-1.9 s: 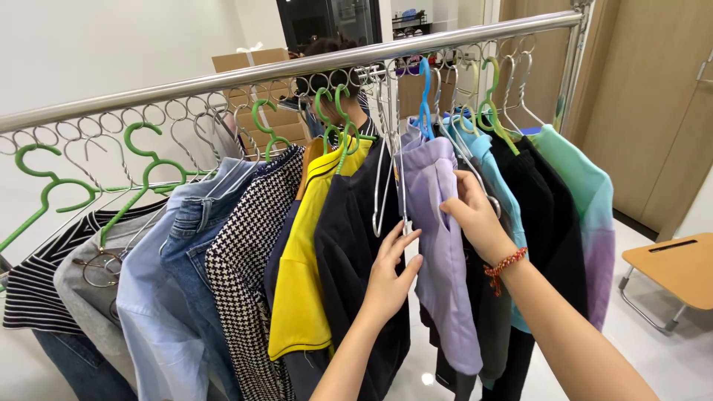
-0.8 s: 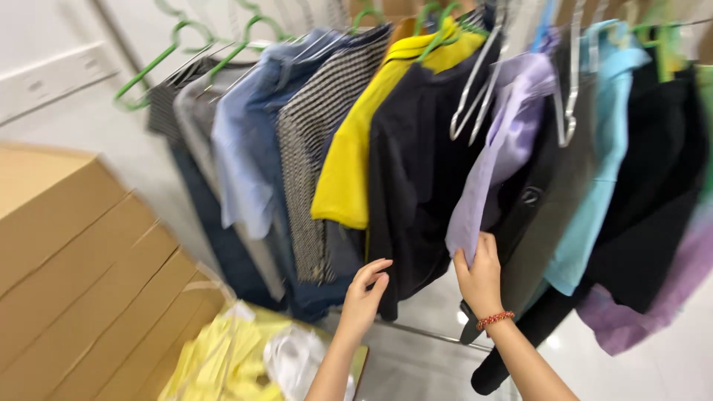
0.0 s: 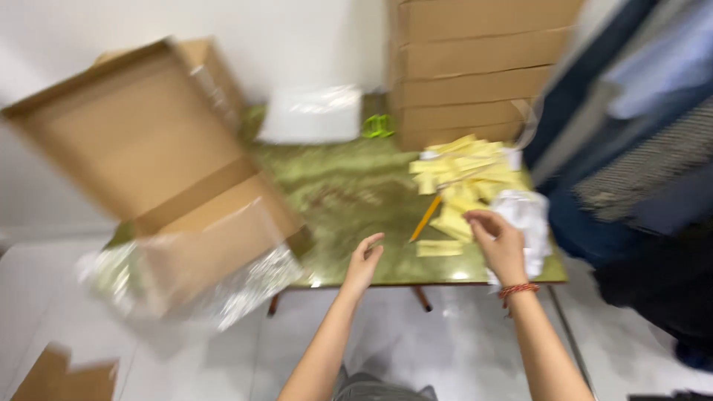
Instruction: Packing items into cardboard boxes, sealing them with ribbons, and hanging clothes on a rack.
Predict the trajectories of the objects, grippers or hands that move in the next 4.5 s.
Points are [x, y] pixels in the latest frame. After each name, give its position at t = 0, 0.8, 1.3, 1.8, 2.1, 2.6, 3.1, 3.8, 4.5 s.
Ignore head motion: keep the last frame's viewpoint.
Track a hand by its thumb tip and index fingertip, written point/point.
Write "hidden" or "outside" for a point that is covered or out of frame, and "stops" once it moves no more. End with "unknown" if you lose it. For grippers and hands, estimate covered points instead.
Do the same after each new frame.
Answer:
clear plastic zip bag: [195, 271] [180, 276] [180, 254] [234, 262] [239, 250] [225, 240] [247, 234] [177, 213] [164, 223]
left hand: [381, 247]/[382, 233] [245, 308]/[252, 308] [158, 340]/[161, 330] [171, 355]/[175, 352] [172, 317]/[167, 315] [192, 268]/[188, 259] [274, 182]/[270, 162] [288, 155]/[290, 157] [203, 146]/[212, 154]
right hand: [472, 222]/[468, 212] [284, 262]/[291, 259] [300, 222]/[292, 213] [350, 239]/[350, 233] [357, 240]/[347, 228] [341, 227]/[334, 224] [377, 235]/[365, 236] [322, 146]/[309, 142] [298, 174]/[303, 185]

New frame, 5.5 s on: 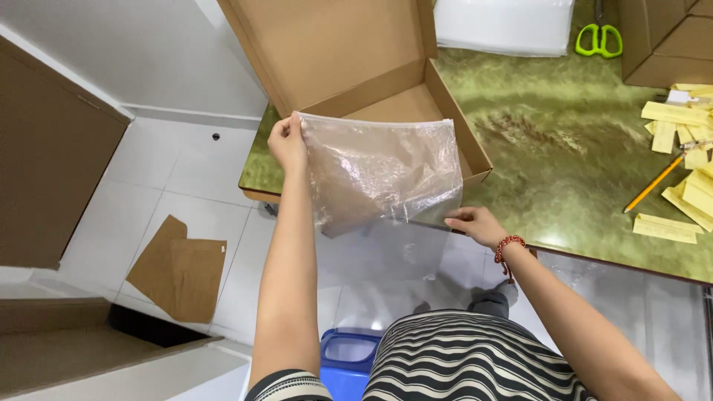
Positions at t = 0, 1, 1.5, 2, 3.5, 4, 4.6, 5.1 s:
clear plastic zip bag: [379, 173] [394, 213] [418, 204] [427, 179] [519, 170] [538, 27] [505, 12] [506, 12]
left hand: [297, 114]/[297, 117] [326, 240]/[326, 236] [303, 192]/[310, 190] [346, 174]/[325, 139] [432, 180]/[435, 155] [454, 69]/[443, 48] [492, 105]/[497, 99] [487, 110]/[492, 108]
right hand: [444, 223]/[448, 217] [467, 221]/[463, 221] [538, 156]/[526, 152] [529, 127]/[532, 106] [576, 220]/[572, 210] [590, 82]/[589, 74] [547, 45]/[544, 39] [549, 50]/[583, 24]

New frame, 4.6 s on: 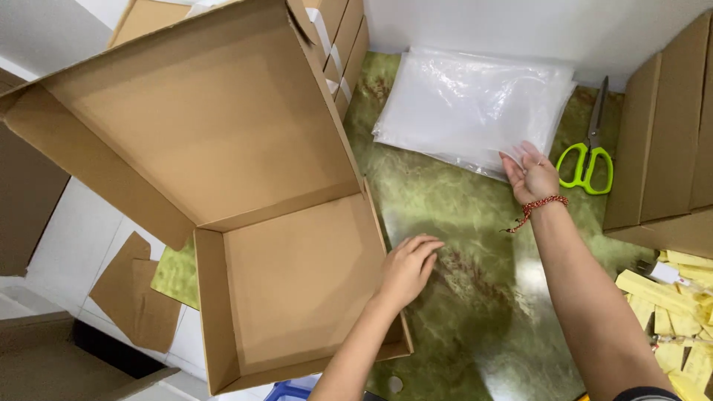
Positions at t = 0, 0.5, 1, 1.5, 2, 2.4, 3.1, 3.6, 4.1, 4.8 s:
plain cardboard mailer box: [251, 212] [251, 212] [251, 212] [251, 212] [274, 219] [273, 224] [288, 298] [291, 293] [280, 310] [232, 385]
left hand: [434, 256]/[443, 246] [432, 253]/[439, 247] [429, 254]/[435, 249] [403, 254]/[411, 246] [216, 350]/[189, 332] [209, 337]/[211, 317] [218, 317]/[228, 297] [203, 346]/[218, 316] [173, 353]/[172, 310] outside/[31, 345]
right hand: [527, 154]/[526, 142] [521, 177]/[568, 151] [509, 157]/[497, 165] [454, 173]/[446, 169] [350, 112]/[357, 118] [363, 164]/[376, 189] [394, 357]/[384, 326] [418, 376]/[408, 321] [417, 371]/[411, 325] [465, 329]/[467, 390]

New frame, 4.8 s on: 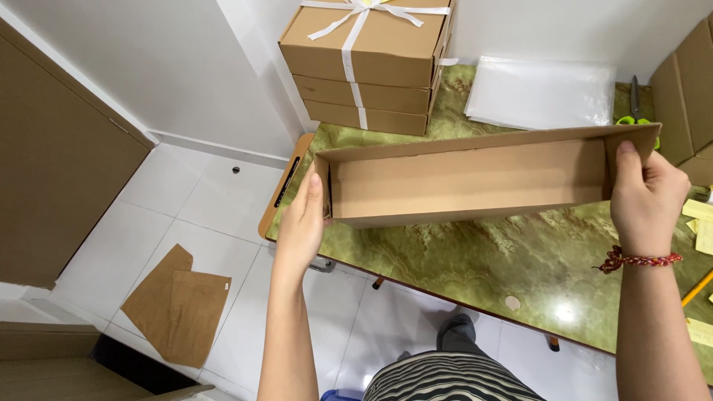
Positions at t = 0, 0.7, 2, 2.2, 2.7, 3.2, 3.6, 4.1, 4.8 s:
plain cardboard mailer box: [474, 178] [473, 177] [475, 194] [459, 205] [494, 203] outside outside outside outside
left hand: [315, 176]/[315, 160] [312, 166]/[314, 155] [348, 214]/[341, 201] [350, 231]/[357, 228] [405, 237]/[399, 236] [655, 96]/[636, 73] outside outside outside
right hand: [627, 146]/[638, 184] [631, 145]/[637, 184] [599, 203]/[592, 189] [588, 235]/[564, 236] [604, 251]/[608, 261] outside outside outside outside

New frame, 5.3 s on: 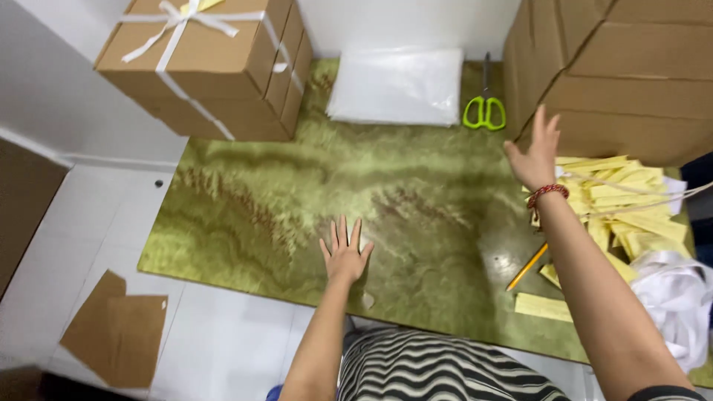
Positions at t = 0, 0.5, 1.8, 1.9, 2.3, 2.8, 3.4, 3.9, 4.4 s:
cardboard box tied with white ribbon: [192, 42] [192, 42] [192, 42] [199, 42] [201, 47] [242, 93] [233, 182] [253, 210] [293, 217]
folded yellow paper note: [203, 4] [203, 4] [203, 4] [203, 4] [203, 4] [203, 4] [203, 4] [203, 4] [301, 195]
left hand: [373, 241]/[358, 218] [332, 259]/[331, 238] [249, 232]/[235, 209] [247, 233]/[234, 209] [247, 231]/[233, 208] [205, 213]/[219, 211] [122, 214]/[135, 224] [158, 219]/[171, 219] [208, 211]/[206, 208]
right hand: [505, 145]/[541, 104] [339, 258]/[336, 234] [223, 58]/[253, 96] [224, 50]/[259, 91] [230, 65]/[269, 94] [309, 125]/[321, 137] [332, 186]/[329, 181] [319, 168]/[317, 175] [302, 186]/[317, 174]

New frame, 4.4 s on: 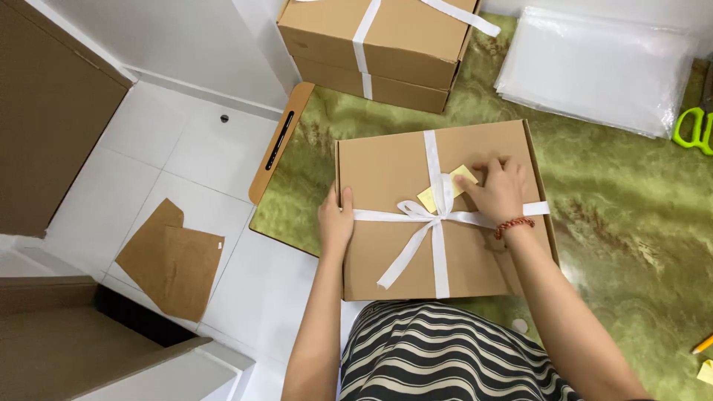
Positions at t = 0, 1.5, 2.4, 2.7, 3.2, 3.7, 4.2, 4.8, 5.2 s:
folded yellow paper note: [447, 188] [479, 192] [466, 202] [466, 198] [466, 203] [469, 200] [473, 204] stops
left hand: [349, 188]/[337, 180] [445, 196]/[456, 188] [463, 215]/[461, 189] [461, 215]/[459, 186] [465, 223]/[462, 190] [453, 197]/[455, 193] [465, 224]/[472, 192] [458, 212]/[461, 188] [457, 213]/[464, 200]
right hand: [459, 181]/[477, 169] [497, 196]/[507, 184] [485, 209]/[487, 181] [485, 208]/[491, 175] [485, 210]/[491, 176] [482, 210]/[492, 172] [482, 207]/[484, 188] [509, 189]/[498, 179] [489, 212]/[486, 195]

